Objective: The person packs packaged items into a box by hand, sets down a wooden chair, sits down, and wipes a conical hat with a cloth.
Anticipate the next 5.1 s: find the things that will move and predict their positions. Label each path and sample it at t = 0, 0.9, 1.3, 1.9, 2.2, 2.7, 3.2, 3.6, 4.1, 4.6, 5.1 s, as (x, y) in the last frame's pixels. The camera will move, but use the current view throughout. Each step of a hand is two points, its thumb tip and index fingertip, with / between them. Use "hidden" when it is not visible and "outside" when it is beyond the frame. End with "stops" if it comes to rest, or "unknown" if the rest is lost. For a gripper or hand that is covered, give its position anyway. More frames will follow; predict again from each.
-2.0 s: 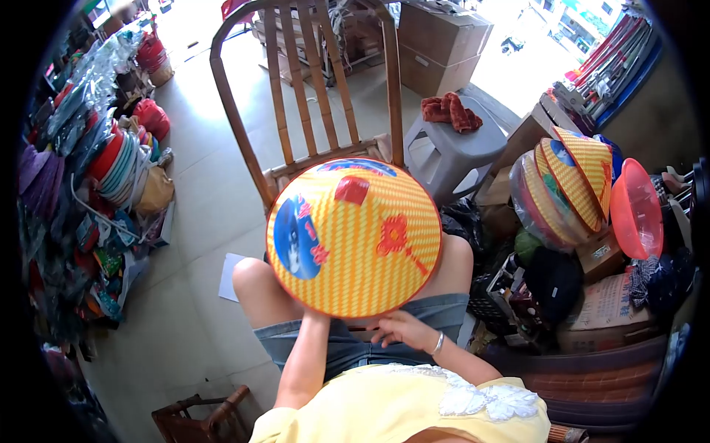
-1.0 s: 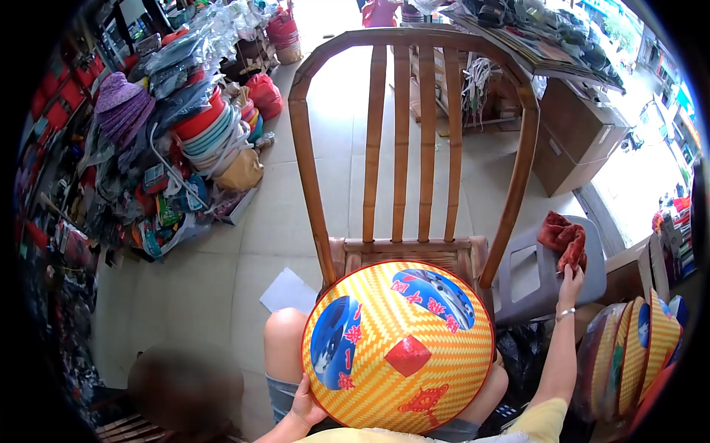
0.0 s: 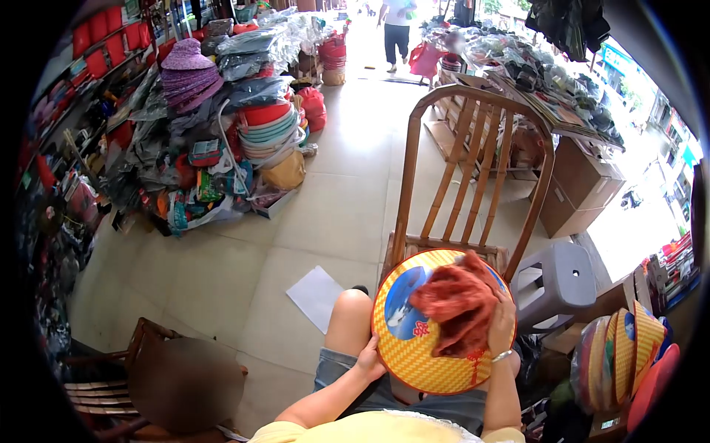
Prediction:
yellow woven conical hat: (433, 323) (447, 317) (455, 313) (452, 313) (452, 313) (452, 313) (452, 314) (451, 314) (453, 314) (447, 318) (448, 319)
rust-red cloth: (460, 305) (511, 314) (427, 357) (475, 349) (435, 355) (497, 341) (498, 342) (485, 347) (408, 349) (410, 283) (483, 271)
left hand: (376, 332)/(396, 328) (384, 335)/(402, 334) (387, 338)/(404, 336) (382, 334)/(401, 334) (384, 336)/(402, 340) (387, 341)/(408, 342) (389, 346)/(408, 348) (387, 345)/(406, 347) (376, 351)/(397, 348) (394, 361)/(399, 352) (394, 359)/(401, 352)
right hand: (497, 306)/(498, 295) (511, 316)/(521, 300) (416, 376)/(421, 356) (438, 365)/(454, 344) (419, 381)/(422, 364) (481, 362)/(503, 344) (481, 363)/(503, 346) (464, 369)/(486, 351) (399, 359)/(390, 341) (403, 278)/(407, 261) (488, 270)/(484, 265)

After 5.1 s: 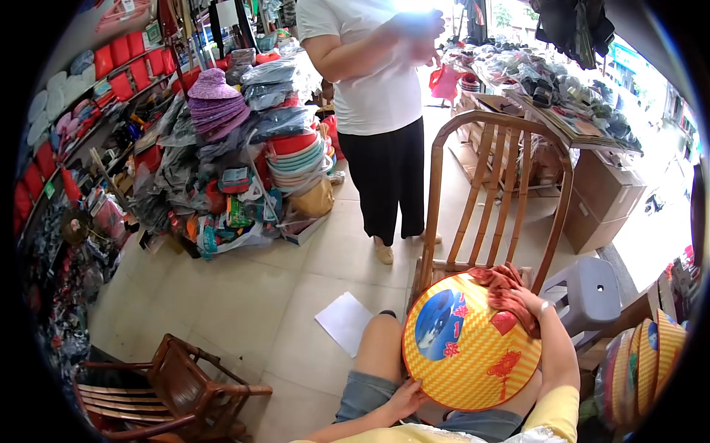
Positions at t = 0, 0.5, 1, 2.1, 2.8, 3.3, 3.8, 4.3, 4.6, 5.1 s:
yellow woven conical hat: (473, 341) (476, 338) (477, 338) (475, 340) (480, 349) (470, 358) (468, 364) (460, 364) (451, 364) (450, 356)
rust-red cloth: (507, 293) (486, 380) (423, 375) (452, 395) (498, 389) (516, 382) (516, 388) (507, 390) (518, 404) (518, 404)
left hand: (419, 380)/(426, 374) (418, 380)/(425, 374) (408, 383)/(419, 371) (414, 374)/(432, 377) (457, 401)/(464, 392) (405, 392)/(419, 375) (417, 416)/(426, 384) (382, 384)/(408, 358) (380, 383)/(392, 364) (381, 385)/(392, 368)
right hand: (512, 291)/(508, 287) (466, 406)/(491, 381) (418, 385)/(414, 371) (455, 413)/(450, 403) (505, 407)/(507, 394) (536, 385)/(539, 372) (536, 386)/(540, 376) (524, 402)/(531, 378) (551, 413)/(557, 402) (545, 418)/(553, 413)

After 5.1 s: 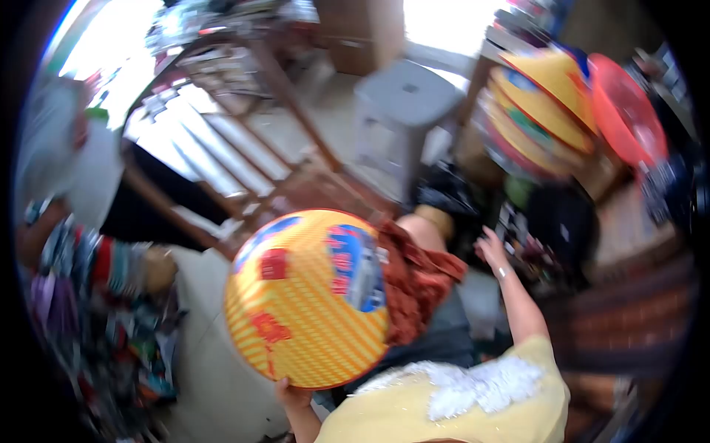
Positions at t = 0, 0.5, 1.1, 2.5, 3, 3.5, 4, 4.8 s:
yellow woven conical hat: (311, 299) (305, 301) (308, 293) (307, 301) (309, 297) (300, 291) (298, 293) (280, 279)
rust-red cloth: (416, 279) (416, 279) (416, 279) (411, 290) (328, 294) (370, 242) (370, 245) (252, 307)
left hand: (284, 380)/(284, 354) (294, 368)/(297, 351) (298, 362)/(301, 347) (275, 362)/(274, 348) (280, 360)/(276, 347) (276, 358)/(273, 345) (285, 357)/(270, 347) (282, 356)/(235, 331)
right hand: (478, 240)/(483, 227) (375, 302)/(366, 263) unknown

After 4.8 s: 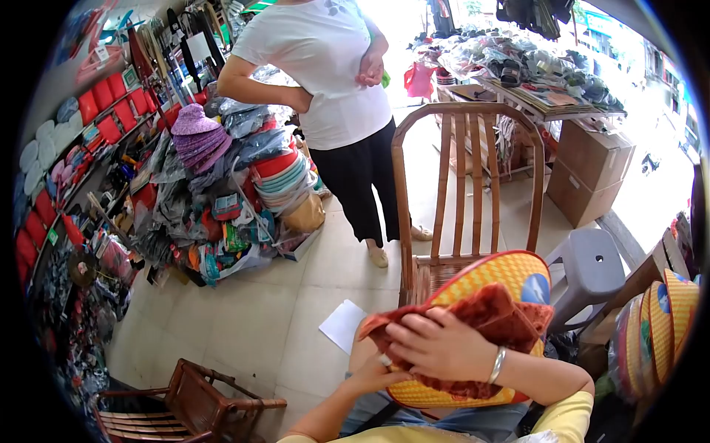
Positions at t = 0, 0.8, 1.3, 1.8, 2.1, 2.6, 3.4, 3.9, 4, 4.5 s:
yellow woven conical hat: (472, 330) (453, 349) (437, 343) (433, 364) (440, 353) (439, 335) (445, 325) (461, 329) (453, 317) (466, 329)
rust-red cloth: (466, 334) (496, 324) (504, 321) (496, 341) (510, 351) (520, 349) (524, 343) (536, 351) (524, 364) (550, 336)
left hand: (410, 376)/(400, 333) (412, 349)/(402, 324) (364, 345)/(362, 331) (434, 310)/(417, 296) (401, 282)/(397, 287) (407, 251)/(402, 257) (371, 258)/(376, 265) (442, 241)/(428, 248) (399, 224)/(393, 237) (374, 291)/(388, 299)
right hand: (416, 364)/(398, 343) (479, 283)/(484, 278) (498, 274)/(495, 269) (471, 297)/(484, 287) (509, 301)/(505, 301) (520, 306)/(512, 306) (529, 302)/(520, 302) (535, 318)/(528, 317) (532, 334)/(526, 329) (553, 300)/(547, 299)

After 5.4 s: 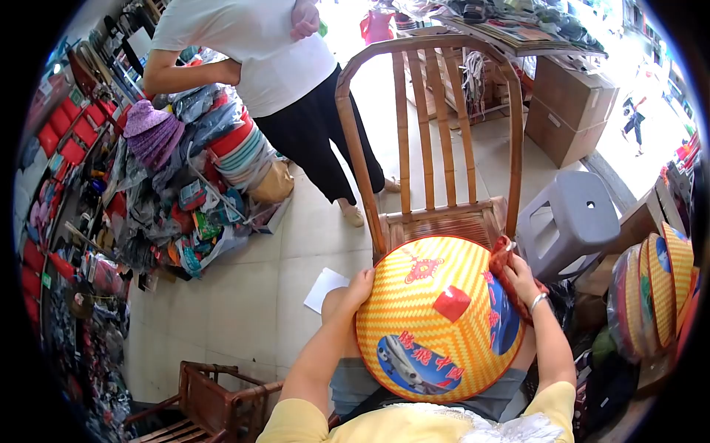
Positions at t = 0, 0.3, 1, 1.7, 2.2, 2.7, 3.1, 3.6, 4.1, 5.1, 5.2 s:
yellow woven conical hat: (439, 318) (436, 323) (435, 324) (443, 307) (444, 306) (443, 302) (443, 303) (458, 321) (465, 316) (456, 319) (457, 316)
rust-red cloth: (508, 277) (503, 289) (520, 288) (528, 291) (458, 342) (490, 331) (423, 299) (452, 283) (421, 292) (411, 286) (403, 310)
left hand: (371, 267)/(372, 271) (373, 269)/(371, 274) (372, 268)/(372, 274) (368, 265)/(371, 270) (370, 264)/(373, 270) (361, 278)/(373, 283) (360, 300)/(380, 298) (376, 305)/(398, 304) (369, 307)/(400, 300) (370, 313)/(395, 301) (370, 310)/(395, 300)
right hand: (504, 268)/(504, 254) (485, 297)/(479, 289) (505, 287)/(504, 274) (513, 287)/(515, 277) (426, 364)/(424, 355) (459, 339)/(469, 319) (376, 338)/(376, 330) (403, 319)/(415, 301) (382, 323)/(391, 283) (383, 312)/(384, 288) (383, 342)/(378, 319)

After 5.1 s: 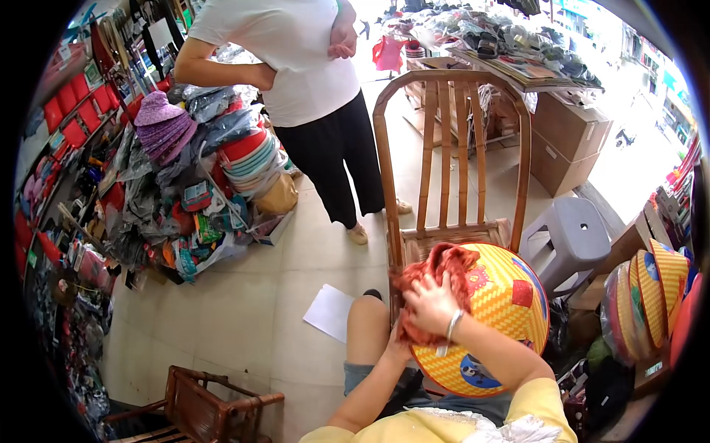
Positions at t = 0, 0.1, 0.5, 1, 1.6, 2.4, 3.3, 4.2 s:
yellow woven conical hat: (477, 319) (477, 317) (479, 316) (479, 315) (473, 321) (468, 306) (467, 302) (462, 295)
rust-red cloth: (437, 290) (431, 311) (470, 278) (445, 275) (523, 282) (495, 279) (453, 330) (489, 325)
left hand: (397, 316)/(420, 305) (397, 314)/(419, 304) (421, 318)/(425, 300) (419, 320)/(421, 304) (410, 323)/(412, 312) (404, 317)/(405, 307) (406, 339)/(427, 334) (425, 343)/(445, 339)
right hand: (411, 314)/(411, 293) (411, 342)/(407, 321) (448, 279)/(455, 264) (424, 285)/(416, 268) (521, 276)/(511, 267) (482, 280)/(487, 259) (429, 365)/(426, 348) (462, 367)/(463, 346)

